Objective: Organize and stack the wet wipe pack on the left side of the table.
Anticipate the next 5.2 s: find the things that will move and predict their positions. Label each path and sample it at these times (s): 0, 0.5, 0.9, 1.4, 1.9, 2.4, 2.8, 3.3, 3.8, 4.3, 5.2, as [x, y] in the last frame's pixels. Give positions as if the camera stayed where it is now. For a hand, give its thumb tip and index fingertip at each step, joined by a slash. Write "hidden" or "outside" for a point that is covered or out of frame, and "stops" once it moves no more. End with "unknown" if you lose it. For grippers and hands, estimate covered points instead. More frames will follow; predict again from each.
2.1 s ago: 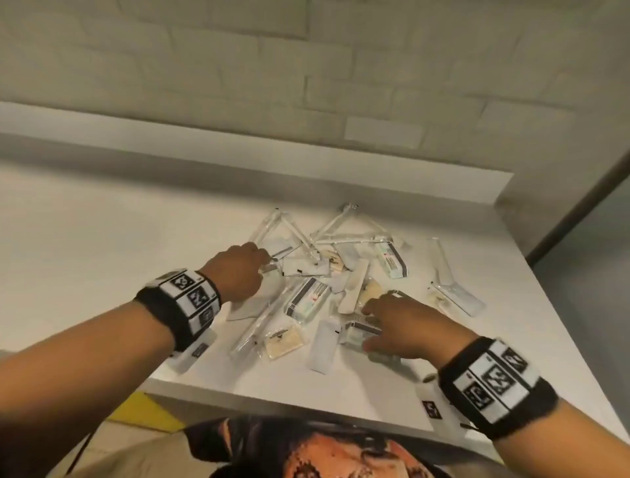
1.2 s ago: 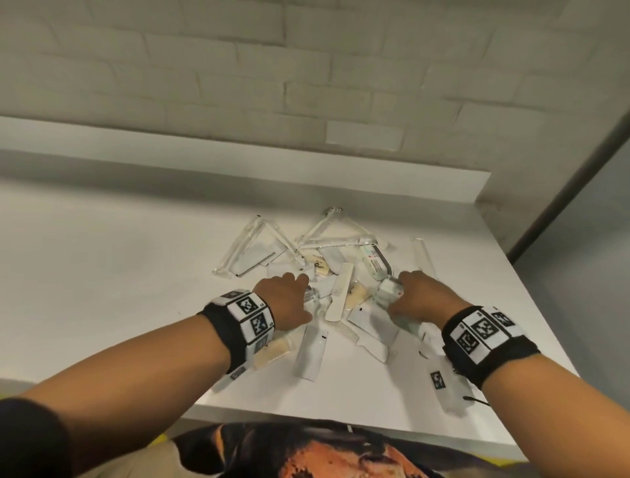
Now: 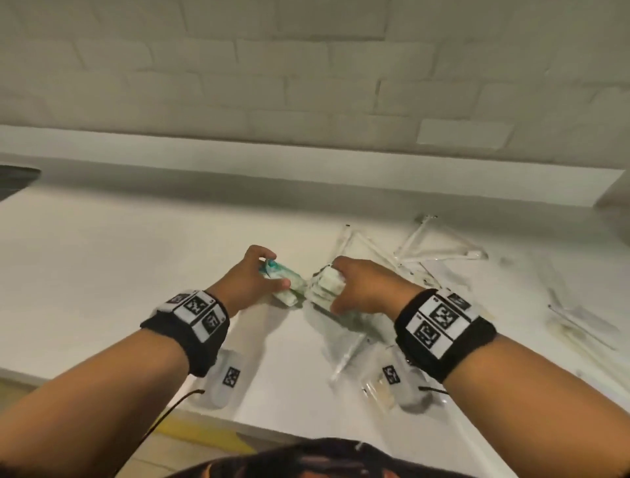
teal wet wipe pack: [287, 294] [272, 304] [269, 304] [257, 296] [257, 300] [254, 294] stops
teal wet wipe pack: [282, 273] [273, 279] [277, 267] [276, 261] [285, 252] [290, 269] [279, 271] [279, 277] [277, 279] [278, 287] [278, 287]
teal wet wipe pack: [325, 286] [335, 273] [356, 263] [356, 263] hidden hidden hidden [340, 266] [327, 259] [287, 240] [285, 267]
teal wet wipe pack: [323, 294] [314, 279] hidden hidden hidden hidden hidden [280, 254] [280, 254] [280, 254] [293, 235]
left hand: [288, 283]/[277, 259] [270, 309]/[274, 267] [262, 312]/[276, 262] [272, 300]/[259, 293] [263, 295]/[291, 288] [256, 289]/[240, 297] [261, 290]/[250, 282] [272, 279]/[278, 269] [269, 275]/[271, 272] [274, 279]/[266, 272] [280, 258]/[285, 255]
right hand: [337, 308]/[330, 273] [350, 300]/[352, 245] [260, 280]/[281, 275] [306, 266]/[285, 244] [294, 268]/[300, 252] [297, 274]/[291, 257] [296, 271]/[284, 260] [336, 288]/[351, 245] [344, 275]/[337, 245] [281, 234]/[290, 242] [326, 259]/[334, 236]

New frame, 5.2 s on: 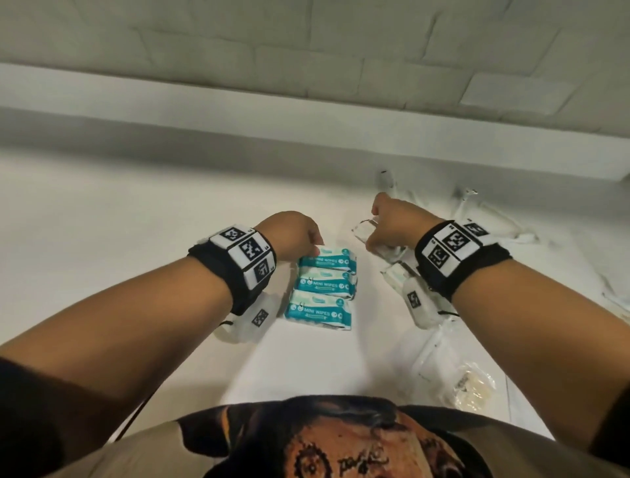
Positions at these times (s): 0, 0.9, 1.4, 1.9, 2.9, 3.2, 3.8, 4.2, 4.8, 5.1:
teal wet wipe pack: [319, 310] [319, 310] [319, 310] [319, 310] [329, 321] [330, 319] [334, 244] [335, 194] [322, 196] [322, 196]
teal wet wipe pack: [326, 284] [326, 284] [326, 284] [326, 284] [341, 292] [344, 293] [342, 229] [344, 183] [327, 179] [327, 179]
teal wet wipe pack: [328, 260] [329, 265] [329, 265] [329, 265] [347, 270] [349, 269] [344, 211] [325, 160] [330, 158] [332, 160]
teal wet wipe pack: [372, 235] [334, 243] [344, 248] [344, 245] [332, 244] [332, 246] [325, 184] [328, 144] [332, 144] [334, 145]
teal wet wipe pack: [394, 256] [395, 270] [396, 277] [394, 264] [327, 222] [330, 227] [326, 177] [332, 138] stops
left hand: [319, 249]/[321, 243] [320, 258]/[318, 224] [331, 240]/[336, 239] [329, 243]/[335, 241] [327, 335]/[347, 256] [327, 331]/[349, 255] [331, 256]/[345, 196] [330, 194]/[345, 167] [311, 108]/[329, 134] [316, 105]/[341, 144]
right hand: [371, 248]/[377, 219] [345, 238]/[331, 228] [399, 274]/[397, 264] [394, 276]/[397, 256] [347, 226]/[322, 204] [347, 231]/[327, 212] [342, 186]/[335, 185] [339, 157]/[332, 149] [364, 129]/[355, 145] [362, 128]/[349, 145]

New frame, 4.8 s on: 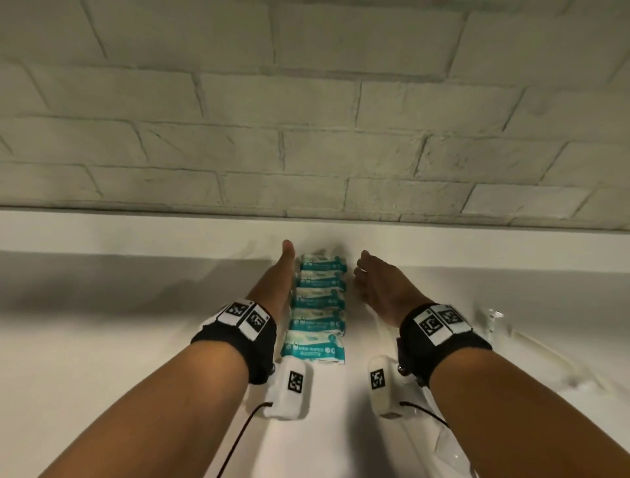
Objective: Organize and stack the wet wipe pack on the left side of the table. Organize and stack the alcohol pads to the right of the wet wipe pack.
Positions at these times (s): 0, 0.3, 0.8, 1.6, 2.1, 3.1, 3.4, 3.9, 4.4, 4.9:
teal wet wipe pack: [317, 321] [317, 321] [317, 321] [321, 322] [321, 322] [329, 325] stops
teal wet wipe pack: [319, 299] [323, 300] [322, 300] [322, 300] [322, 300] [322, 300] [332, 305] stops
left hand: [291, 240]/[315, 268] [297, 236]/[331, 271] [280, 258]/[309, 279] [278, 280]/[328, 294] [275, 273]/[326, 294] [290, 246]/[326, 270] [340, 336]/[323, 279] [315, 287]/[303, 253] [328, 374]/[337, 297] [337, 361]/[337, 297]
right hand: [357, 254]/[348, 266] [355, 256]/[341, 269] [371, 263]/[363, 277] [335, 377]/[332, 312] [342, 325]/[336, 294] [347, 295]/[336, 279] [349, 272]/[344, 267] [349, 280]/[344, 278] [346, 283]/[337, 267] [372, 288]/[355, 269]

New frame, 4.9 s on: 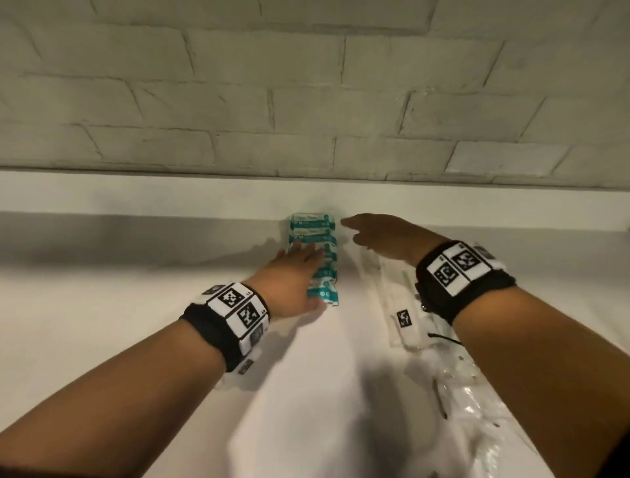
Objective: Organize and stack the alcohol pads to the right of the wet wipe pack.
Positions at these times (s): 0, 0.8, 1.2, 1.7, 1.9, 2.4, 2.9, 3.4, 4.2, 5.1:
bunch of white alcohol pad sachets: hidden hidden hidden [456, 375] [466, 380] [447, 396] outside [574, 396] outside outside
left hand: [322, 301]/[323, 247] [450, 431]/[439, 399] outside/[429, 467] [445, 382]/[442, 352] [464, 394]/[464, 352] [460, 413]/[425, 394] outside [580, 399]/[560, 414] outside outside
right hand: [355, 237]/[341, 222] [526, 420]/[495, 398] [531, 420]/[496, 372] outside outside/[618, 364] [570, 392]/[543, 337] outside outside outside outside

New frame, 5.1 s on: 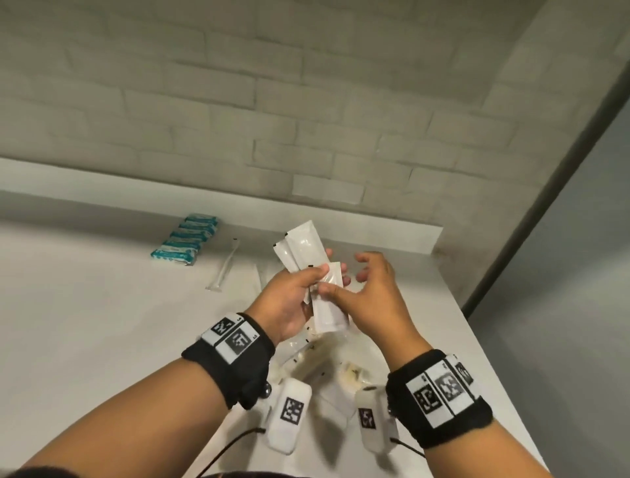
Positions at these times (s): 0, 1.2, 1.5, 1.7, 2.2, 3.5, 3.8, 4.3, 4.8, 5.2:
bunch of white alcohol pad sachets: [309, 264] [225, 240] [232, 242] [229, 239] [225, 230] [229, 245] [225, 249] [214, 228] [224, 240] [224, 252]
left hand: [327, 268]/[335, 255] [245, 236]/[257, 241] [249, 246]/[259, 247] [238, 218]/[260, 238] [244, 236]/[246, 229] [244, 248]/[251, 243] [241, 228]/[259, 251] [239, 241]/[241, 234] [244, 259]/[241, 256] [237, 249]/[253, 250]
right hand: [317, 287]/[351, 254] [261, 286]/[274, 279] [258, 241]/[262, 224] [266, 233]/[262, 216] [285, 249]/[296, 253] [269, 255]/[275, 239] [269, 239]/[269, 225] [274, 257]/[277, 246] [285, 255]/[285, 235] [270, 272]/[284, 240]

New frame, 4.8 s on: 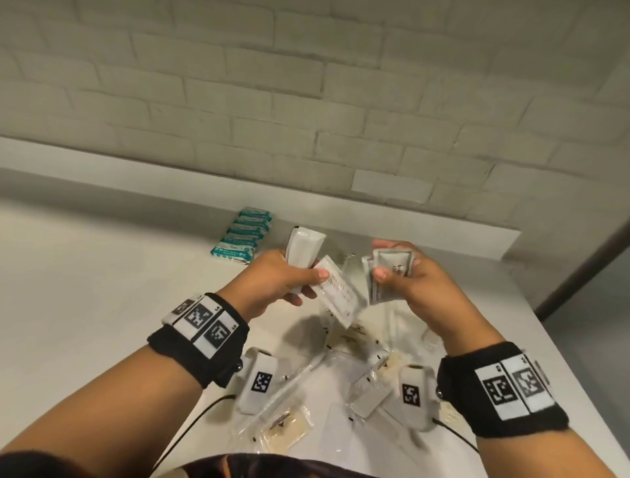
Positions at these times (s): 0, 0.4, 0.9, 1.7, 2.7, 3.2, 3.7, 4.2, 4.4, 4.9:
bunch of white alcohol pad sachets: [305, 251] [304, 265] [294, 249] [357, 256] [390, 264] [331, 278] [316, 284] [323, 288] [324, 288] [325, 295]
left hand: [327, 273]/[323, 269] [320, 262]/[335, 263] [323, 259]/[329, 255] [328, 258]/[333, 250] [317, 263]/[323, 252] [328, 255]/[344, 259] [331, 267]/[342, 268] [322, 236]/[356, 259] [321, 238]/[356, 257] [334, 250]/[360, 261]
right hand: [373, 271]/[371, 248] [357, 290]/[368, 252] [354, 302]/[344, 285] [358, 255]/[361, 241] [381, 257]/[378, 241] [325, 248]/[325, 251] [318, 276]/[339, 267] [309, 334]/[322, 218] [305, 336]/[324, 220] [309, 344]/[332, 218]

